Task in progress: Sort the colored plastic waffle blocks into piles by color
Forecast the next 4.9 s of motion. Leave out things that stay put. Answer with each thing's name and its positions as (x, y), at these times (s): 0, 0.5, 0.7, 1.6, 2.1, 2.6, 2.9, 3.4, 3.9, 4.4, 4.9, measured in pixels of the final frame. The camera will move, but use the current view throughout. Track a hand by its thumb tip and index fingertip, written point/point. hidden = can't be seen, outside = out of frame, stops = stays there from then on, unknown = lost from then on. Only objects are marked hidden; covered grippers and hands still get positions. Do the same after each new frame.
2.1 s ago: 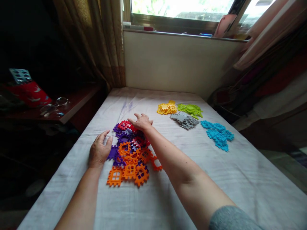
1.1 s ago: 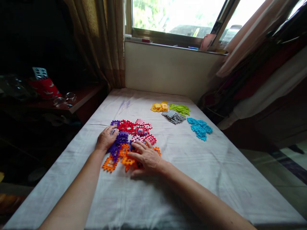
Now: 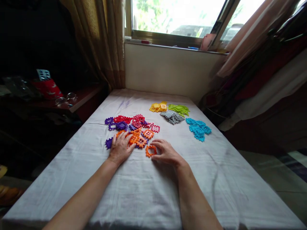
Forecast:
orange open-frame waffle block: (151, 151) (165, 138) (170, 136) (170, 136) hidden hidden hidden hidden hidden hidden hidden
orange window waffle block: (141, 142) (141, 142) (141, 142) (144, 140) (169, 136) (169, 135) (169, 135) (169, 135) (169, 135) (169, 135) hidden
orange waffle block: (148, 134) (148, 134) (148, 134) (148, 134) (148, 134) (148, 134) (148, 131) (177, 132) (175, 133) (175, 133) hidden
orange waffle block: hidden hidden hidden hidden hidden hidden (137, 132) (137, 132) (137, 132) (137, 133) (171, 131)
orange window waffle block: (117, 154) (121, 149) stops
left hand: (134, 144)/(133, 136) (115, 132)/(116, 129) (107, 129)/(108, 126) (114, 132)/(115, 128) (115, 133)/(117, 129) stops
right hand: (152, 157)/(149, 146) (163, 140)/(165, 138) (169, 138)/(171, 137) (144, 145)/(145, 138) (169, 138)/(172, 134) (154, 134)/(155, 129) (149, 134)/(150, 130) (175, 134)/(179, 132) (153, 135)/(152, 131) (138, 134)/(137, 134) (169, 135)/(169, 134)

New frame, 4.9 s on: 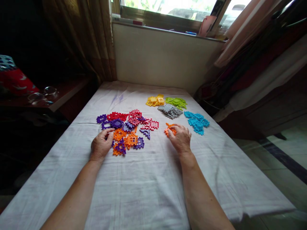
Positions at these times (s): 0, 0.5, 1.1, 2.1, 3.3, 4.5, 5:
orange window waffle block: (131, 140) (131, 140) (137, 139) (173, 130) (174, 130) hidden hidden
orange waffle block: hidden hidden hidden (130, 141) (131, 139) (172, 128) (177, 130)
orange window waffle block: (118, 151) (118, 151) (118, 151) hidden (122, 150) (124, 140) (128, 141)
left hand: (111, 134)/(113, 130) (113, 134)/(115, 131) (116, 135)/(117, 132) (126, 151)/(126, 147) (123, 156)/(120, 147) (125, 146)/(123, 135) (129, 148)/(127, 137)
right hand: (169, 130)/(168, 130) (165, 132)/(163, 131) (137, 143)/(137, 135) (172, 129)/(171, 126) (131, 147)/(131, 143) (169, 131)/(170, 131) (183, 133)/(184, 134)

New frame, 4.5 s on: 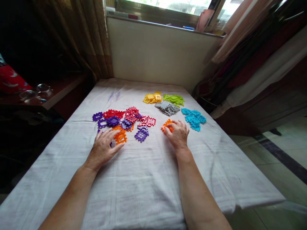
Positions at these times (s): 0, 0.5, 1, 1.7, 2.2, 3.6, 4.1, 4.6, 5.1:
orange window waffle block: (120, 137) (124, 139) (128, 140) (142, 137) (169, 129) hidden hidden hidden hidden
orange arch waffle block: hidden hidden hidden hidden (119, 134) (123, 141) (135, 143) (137, 142) (173, 128)
left hand: (121, 143)/(119, 132) (125, 145)/(124, 134) (129, 146)/(126, 131) (134, 147)/(132, 130) (120, 137)/(121, 128) (122, 138)/(121, 133) (133, 139)/(131, 137) (135, 140)/(133, 136) (120, 137)/(118, 131)
right hand: (166, 128)/(166, 127) (180, 130)/(180, 130) (181, 127)/(180, 128) (147, 135)/(144, 132) (174, 129)/(171, 127) (171, 125)/(167, 124) (143, 140)/(142, 140) (141, 140)/(139, 140) (177, 126)/(175, 125)

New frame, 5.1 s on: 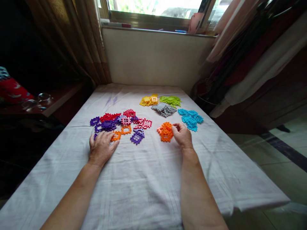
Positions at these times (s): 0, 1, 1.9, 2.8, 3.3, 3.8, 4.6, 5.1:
orange window waffle block: (116, 136) (158, 136) (166, 132) hidden hidden hidden hidden hidden
orange open-frame waffle block: (126, 130) (126, 130) (128, 130) (167, 131) hidden hidden hidden hidden
red window waffle block: hidden hidden hidden hidden hidden hidden (122, 124) (121, 140)
left hand: (117, 141)/(115, 135) (157, 141)/(157, 131) (126, 134)/(125, 133) (162, 137)/(161, 129) (145, 132)/(146, 127) (120, 133)/(119, 126) (99, 128)/(93, 123) (98, 129)/(97, 124)
right hand: (172, 127)/(171, 126) (183, 123)/(180, 123) (181, 122)/(177, 123) (176, 122)/(174, 121) (159, 129)/(159, 126) (163, 121)/(166, 117) (119, 114)/(124, 111) (127, 126)/(128, 121)

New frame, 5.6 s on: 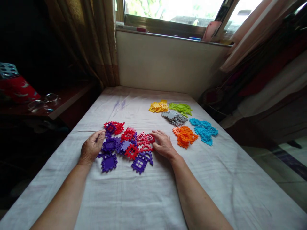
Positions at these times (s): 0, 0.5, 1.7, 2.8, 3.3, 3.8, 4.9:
red waffle block: (150, 138) (158, 131) (159, 132) (159, 132) (159, 132) hidden hidden
red triangular waffle block: (146, 148) (146, 148) (155, 139) (161, 135) hidden hidden hidden
red window waffle block: (131, 151) (131, 151) (131, 151) (131, 152) (143, 139) (160, 131) (160, 132)
purple solid waffle block: (125, 146) (125, 146) (125, 146) (125, 146) (125, 146) (125, 146) (115, 155)
right hand: (155, 144)/(149, 134) (157, 136)/(159, 131) (159, 138)/(159, 137) (130, 160)/(136, 148) (143, 145)/(148, 139) (159, 131)/(163, 129) (121, 160)/(122, 157)

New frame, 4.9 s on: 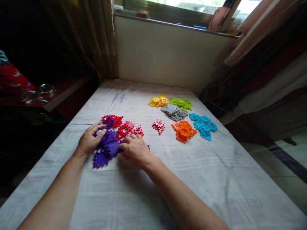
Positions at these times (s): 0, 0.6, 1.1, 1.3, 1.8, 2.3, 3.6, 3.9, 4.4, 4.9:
red waffle block: (138, 131) (139, 132) (146, 125) (159, 124) (158, 125) (160, 125) (160, 125) hidden hidden hidden
red arch waffle block: hidden hidden (138, 133) (138, 133) (138, 133) (138, 131) (140, 142) (154, 126) (157, 126) hidden
purple solid waffle block: (113, 148) (114, 148) (114, 148) (114, 148) (114, 148) (114, 148) (114, 148) (114, 148) (117, 150) (115, 156)
purple lattice waffle block: hidden (129, 141) (129, 141) (129, 141) (129, 141) (129, 141) (134, 150) stops
left hand: (105, 130)/(106, 127) (106, 131)/(107, 128) (106, 131)/(107, 128) (106, 131)/(107, 128) (106, 131)/(107, 128) (107, 132)/(107, 128) (108, 132)/(108, 129) (107, 132)/(108, 129) (120, 140)/(121, 137) (121, 143)/(121, 143)
right hand: (119, 153)/(120, 150) (137, 137)/(138, 131) (145, 130)/(147, 129) (158, 125)/(161, 124) (159, 124)/(159, 125) (138, 138)/(137, 137) (144, 146)/(141, 146) (152, 130)/(151, 126) (155, 126)/(154, 124) (148, 128)/(146, 128)

